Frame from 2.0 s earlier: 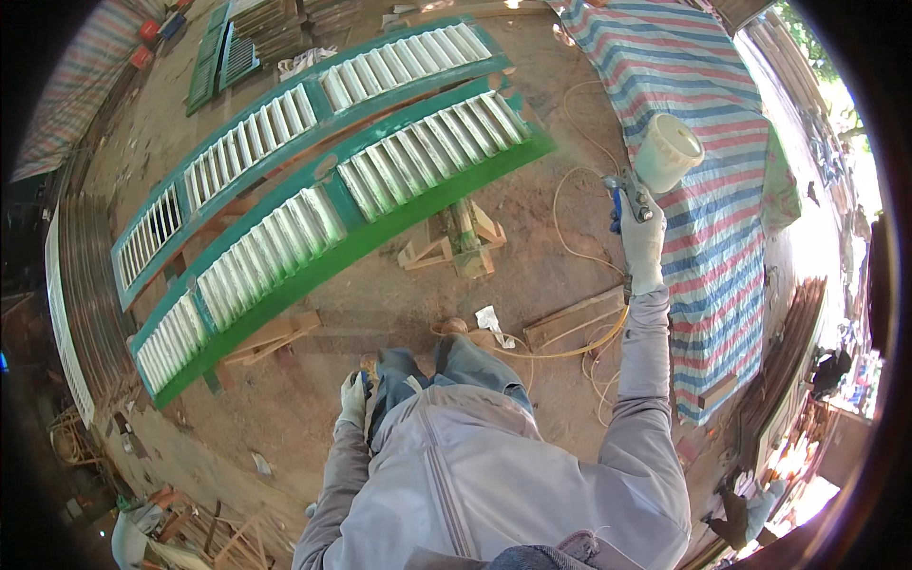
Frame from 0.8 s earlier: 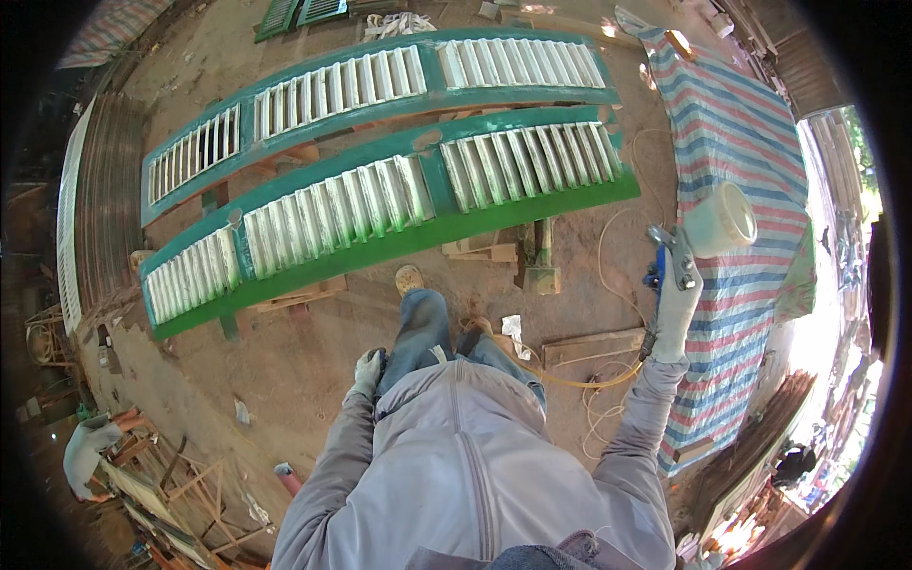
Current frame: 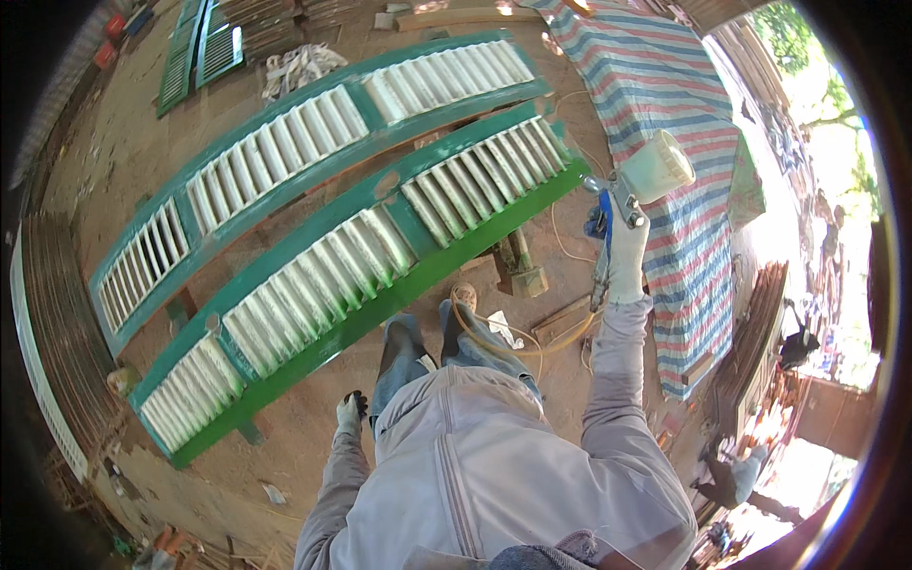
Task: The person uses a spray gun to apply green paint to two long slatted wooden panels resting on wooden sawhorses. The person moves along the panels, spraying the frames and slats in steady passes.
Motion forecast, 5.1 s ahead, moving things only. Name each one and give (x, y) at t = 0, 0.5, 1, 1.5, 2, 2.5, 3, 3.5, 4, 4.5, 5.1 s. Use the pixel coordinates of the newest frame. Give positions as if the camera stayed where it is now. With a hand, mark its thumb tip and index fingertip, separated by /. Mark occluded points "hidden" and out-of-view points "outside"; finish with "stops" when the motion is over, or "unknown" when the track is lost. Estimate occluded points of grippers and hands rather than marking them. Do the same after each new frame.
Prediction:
paint spray gun with white cup: (627, 194) (653, 184) (642, 152) (655, 176) (652, 165) (663, 218) (659, 205) (661, 180) (668, 240) (672, 215) (536, 202)
left hand: (355, 391)/(358, 389) (369, 358)/(369, 355) (365, 351)/(370, 353) (376, 370)/(372, 364) (368, 348)/(372, 349) (374, 353)/(378, 355) (376, 359)/(378, 359) (375, 347)/(378, 347) (383, 357)/(385, 358) (398, 347)/(399, 345) (415, 400)/(417, 396)
right hand: (606, 193)/(601, 191) (635, 178)/(631, 179) (625, 148)/(620, 152) (640, 170)/(635, 172) (635, 161)/(630, 165) (645, 211)/(642, 211) (643, 199)/(639, 201) (648, 179)/(643, 180) (652, 247)/(648, 240) (656, 225)/(655, 208) (540, 234)/(524, 207)

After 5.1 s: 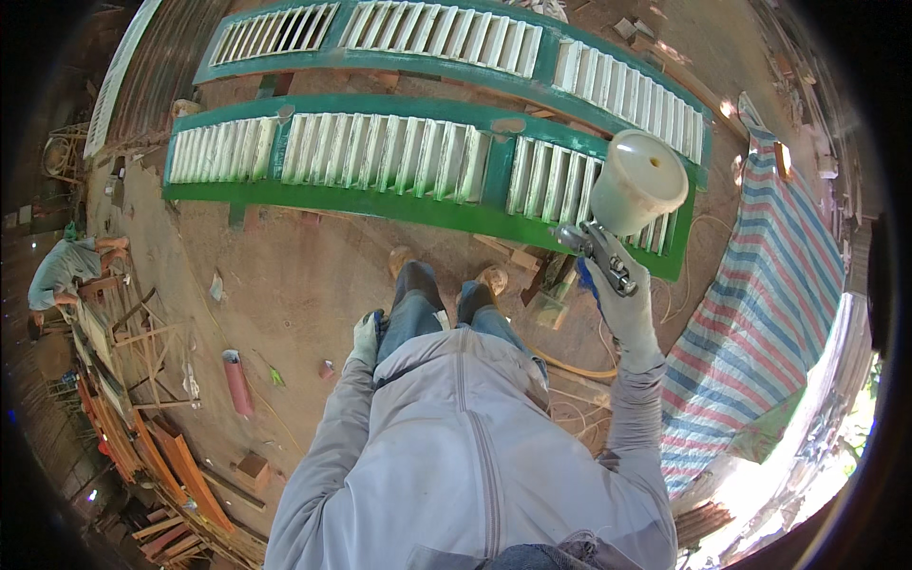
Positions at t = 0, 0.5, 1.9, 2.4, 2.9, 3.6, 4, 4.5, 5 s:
paint spray gun with white cup: (611, 232) (557, 209) (457, 264) (480, 218) (462, 207) (376, 209) (275, 183) (222, 194) (213, 194)
left hand: (377, 311)/(382, 311) (357, 301)/(363, 302) (300, 269)/(306, 270) (301, 262)/(307, 262) (298, 255)/(304, 255) (293, 267)/(300, 267) (278, 302)/(284, 304) (203, 300)/(208, 301) (165, 245)/(169, 246)
right hand: (591, 261)/(598, 227) (518, 231)/(540, 204) (423, 272)/(451, 254) (446, 229)/(471, 210) (426, 221)/(450, 196) (349, 238)/(376, 200) (262, 219)/(273, 184) (215, 202)/(229, 187) (209, 192)/(220, 184)

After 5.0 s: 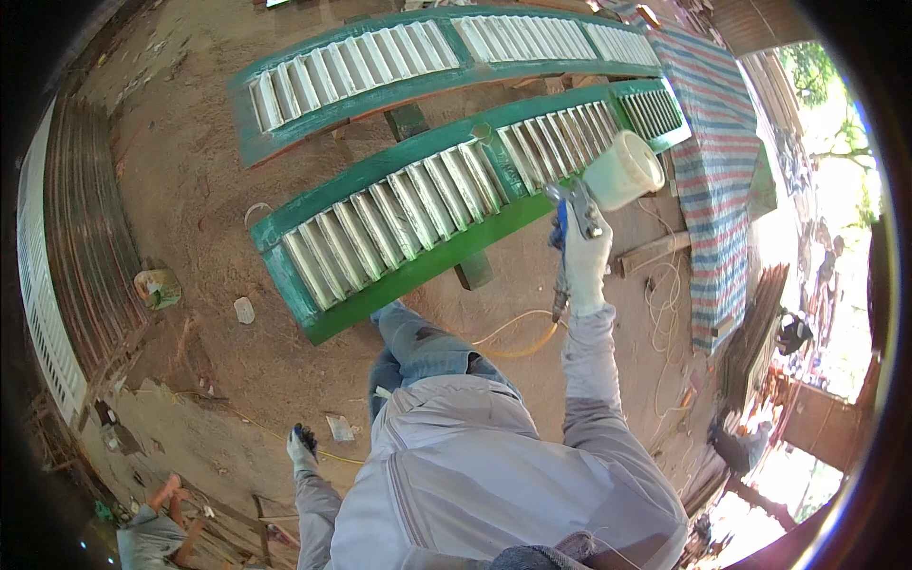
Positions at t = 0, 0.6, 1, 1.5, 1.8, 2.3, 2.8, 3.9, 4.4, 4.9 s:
paint spray gun with white cup: (594, 198) (581, 174) (594, 252) (584, 179) (596, 261) (603, 271) (510, 415) (271, 359) (287, 461) (221, 368)
left hand: (293, 425)/(298, 423) (276, 390)/(280, 389) (262, 386)/(268, 385) (265, 375)/(270, 374) (268, 378)/(272, 378) (261, 367)/(265, 365) (261, 359)/(265, 358) (187, 363)/(191, 365) (168, 319)/(171, 320) (185, 233)/(190, 234)
right hand: (565, 208)/(565, 195) (551, 189)/(555, 175) (562, 255)/(563, 247) (552, 188)/(552, 180) (563, 264)/(564, 255) (570, 272)/(578, 256) (473, 432)/(487, 401) (251, 366)/(262, 343) (263, 443)/(282, 434) (195, 361)/(216, 352)

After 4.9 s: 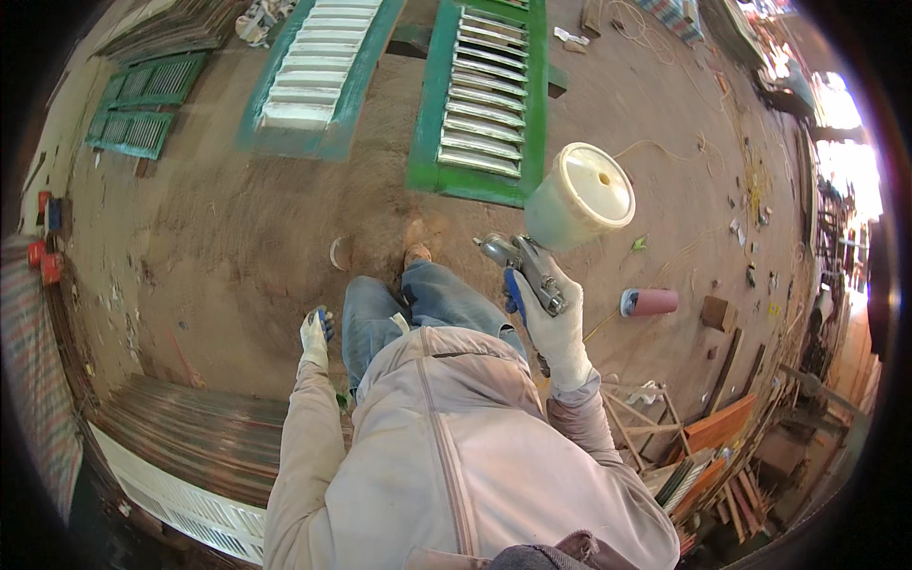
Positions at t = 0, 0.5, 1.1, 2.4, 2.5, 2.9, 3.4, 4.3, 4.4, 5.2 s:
paint spray gun with white cup: (544, 248) (590, 294) (586, 339) (313, 159) (338, 170) (321, 190) (347, 221) (375, 262) (374, 264) (511, 149)
left hand: (319, 308)/(322, 307) (307, 287)/(310, 286) (281, 274)/(284, 276) (237, 309)/(242, 311) (240, 304)/(245, 306) (251, 269)/(256, 271) (243, 288)/(247, 291) (253, 287)/(257, 289) (254, 288)/(258, 290) (325, 310)/(332, 313)
right hand: (516, 279)/(524, 247) (554, 303)/(570, 282) (548, 340)/(570, 316) (282, 187)/(298, 160) (306, 199)/(322, 171) (292, 221)/(307, 189) (313, 248)/(330, 217) (336, 283)/(357, 245) (337, 288)/(358, 248) (493, 186)/(487, 151)

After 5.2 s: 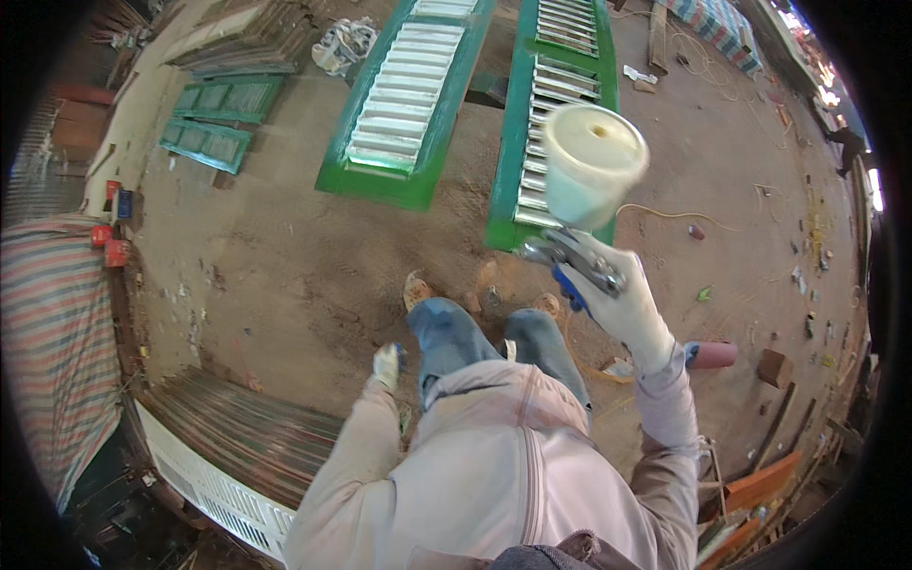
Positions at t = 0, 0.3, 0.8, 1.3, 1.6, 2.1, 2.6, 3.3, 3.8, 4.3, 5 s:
paint spray gun with white cup: (581, 232) (616, 127) (586, 117) (557, 49) (578, 10) (576, 52) (598, 7) (621, 63) (614, 87) (588, 117) (614, 33)
left hand: (395, 343)/(401, 347) (453, 383)/(454, 381) (464, 326)/(469, 326) (483, 358)/(486, 357) (525, 365)/(526, 361) (557, 343)/(556, 341) (558, 342)/(557, 339) (555, 335)/(552, 331) (563, 336)/(562, 332) (571, 336)/(570, 333) (569, 320)/(568, 317)
right hand: (562, 268)/(559, 231) (597, 156)/(600, 142) (580, 152)/(572, 120) (551, 73)/(557, 54) (570, 27)/(566, 25) (590, 73)/(574, 71) (590, 17)/(585, 16) (617, 78)/(605, 68) (612, 107)/(600, 95) (595, 140)/(583, 129) (606, 42)/(599, 39)

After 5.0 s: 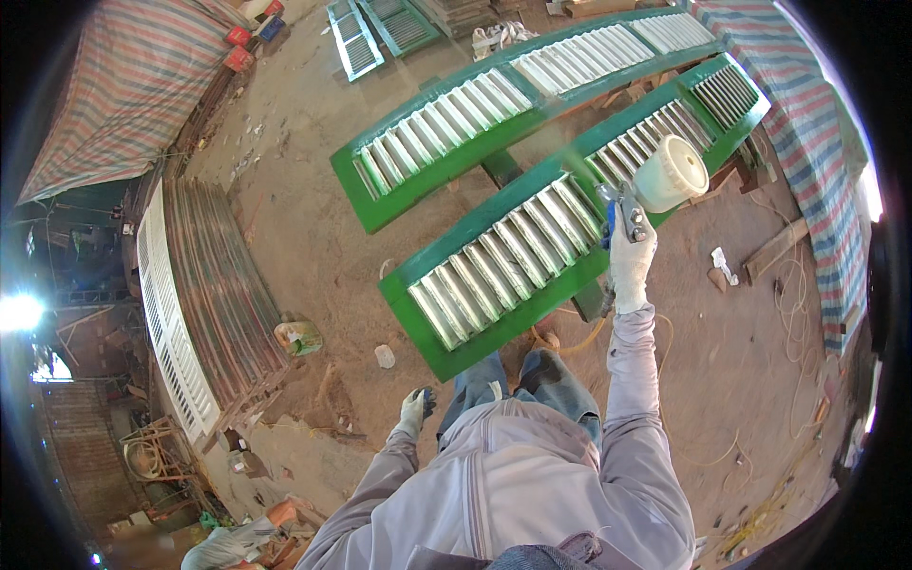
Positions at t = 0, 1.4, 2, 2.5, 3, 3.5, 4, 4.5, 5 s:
paint spray gun with white cup: (640, 204) (658, 398) (676, 450) (746, 415) (764, 406) (732, 432) (731, 444) (746, 432) (766, 411)
left hand: (425, 389)/(430, 387) (471, 413)/(475, 407) (477, 475)/(483, 476) (543, 437)/(541, 434) (553, 450)/(548, 447) (531, 458)/(531, 455) (525, 459)/(524, 457) (536, 459)/(534, 456) (566, 442)/(560, 437)
right hand: (616, 208)/(619, 200) (632, 410)/(642, 377) (648, 461)/(657, 436) (725, 426)/(729, 407) (747, 414)/(746, 402) (713, 442)/(716, 423) (711, 452)/(714, 435) (726, 441)/(730, 421) (748, 422)/(752, 403)

